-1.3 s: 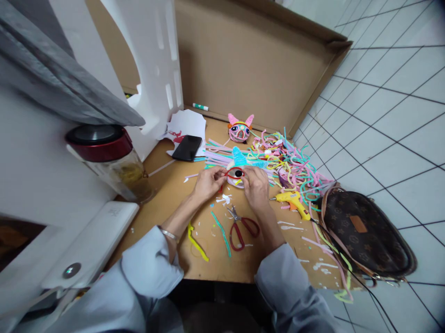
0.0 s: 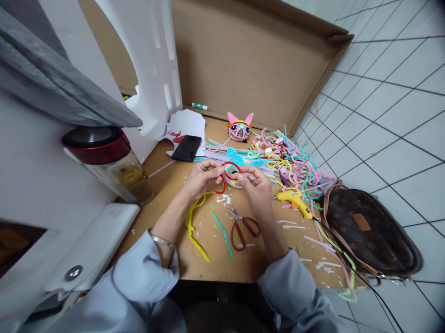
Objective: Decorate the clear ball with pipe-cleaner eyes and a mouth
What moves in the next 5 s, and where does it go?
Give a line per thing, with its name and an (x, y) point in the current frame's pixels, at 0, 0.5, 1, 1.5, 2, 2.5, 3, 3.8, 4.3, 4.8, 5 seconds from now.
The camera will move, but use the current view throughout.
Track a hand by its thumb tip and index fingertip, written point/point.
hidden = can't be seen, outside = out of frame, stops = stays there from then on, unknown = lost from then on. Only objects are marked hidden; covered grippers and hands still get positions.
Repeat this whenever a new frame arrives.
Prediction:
red pipe cleaner: (227, 167) (220, 162) (226, 163) (222, 162) (218, 160) (216, 163) (219, 163) (214, 169) (214, 174) (221, 170) (235, 160)
left hand: (227, 171)/(221, 170) (216, 158)/(209, 162) (221, 164)/(217, 166) (219, 161)/(212, 164) (213, 159)/(207, 161) (210, 158)/(204, 159) (213, 156)/(207, 160) (205, 152)/(202, 158) (202, 152)/(198, 158) (208, 157)/(207, 152) (216, 163)/(218, 162)
right hand: (237, 174)/(240, 172) (230, 179)/(230, 178) (228, 177)/(227, 182) (225, 181)/(224, 188) (224, 184)/(220, 189) (223, 187)/(226, 192) (226, 185)/(228, 190) (224, 186)/(227, 192) (223, 186)/(225, 194) (234, 181)/(235, 189) (247, 175)/(247, 181)

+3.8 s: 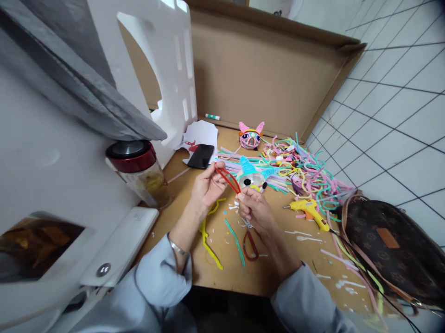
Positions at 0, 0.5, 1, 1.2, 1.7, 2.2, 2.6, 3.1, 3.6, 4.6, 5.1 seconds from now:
red pipe cleaner: (227, 177) (227, 181) (234, 178) (248, 169) (245, 171) (243, 171) (252, 171) (249, 175) (247, 180) (246, 182) (246, 178)
left hand: (219, 161)/(216, 166) (217, 161)/(212, 167) (222, 166)/(221, 161) (229, 171)/(231, 170) (229, 170)/(235, 163) (229, 170)/(231, 173) (249, 181)/(246, 179) (251, 182)/(248, 181) (244, 182)/(244, 181) (245, 183)/(241, 182) (244, 181)/(241, 179)
right hand: (238, 194)/(240, 199) (236, 194)/(237, 201) (247, 189)/(248, 197) (260, 183)/(260, 190) (253, 187)/(253, 194) (251, 188)/(251, 193) (250, 186)/(247, 188) (250, 187)/(245, 189) (253, 184)/(254, 177) stops

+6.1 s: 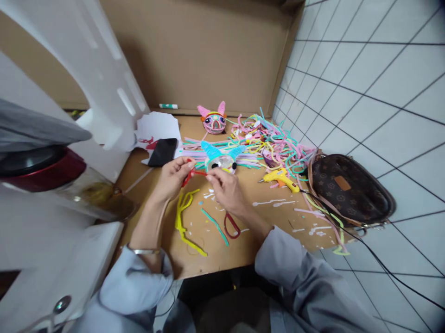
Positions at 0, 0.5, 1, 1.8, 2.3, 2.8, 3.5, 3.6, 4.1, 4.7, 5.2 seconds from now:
red pipe cleaner: (193, 172) (208, 161) (204, 166) (206, 170) (209, 168) (208, 169) (207, 172) (207, 171) (209, 170) (208, 166) (210, 165)
left hand: (199, 165)/(195, 166) (186, 169)/(194, 169) (189, 168)/(198, 166) (197, 166)/(185, 180) (197, 164)/(199, 167) (202, 171)/(203, 176) (202, 172)/(204, 176) (203, 173)/(205, 176) (204, 170)/(201, 178) stops
right hand: (210, 176)/(206, 180) (227, 164)/(223, 166) (222, 167)/(218, 169) (219, 171)/(214, 167) (214, 171)/(216, 176) (214, 168)/(217, 173) (215, 169)/(219, 170) (217, 168)/(219, 169) (216, 171)/(212, 163) (216, 167)/(215, 161) (217, 167)/(215, 161)

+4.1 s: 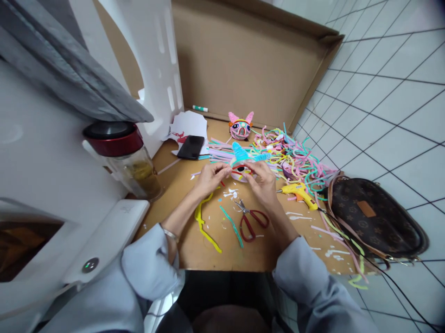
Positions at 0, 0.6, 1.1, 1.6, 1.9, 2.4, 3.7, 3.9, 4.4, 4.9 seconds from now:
left hand: (232, 169)/(227, 176) (232, 167)/(227, 174) (231, 168)/(228, 176) (231, 167)/(228, 175) (230, 167)/(227, 173) (228, 166)/(228, 172) (227, 167)/(230, 166) (227, 170)/(232, 165) stops

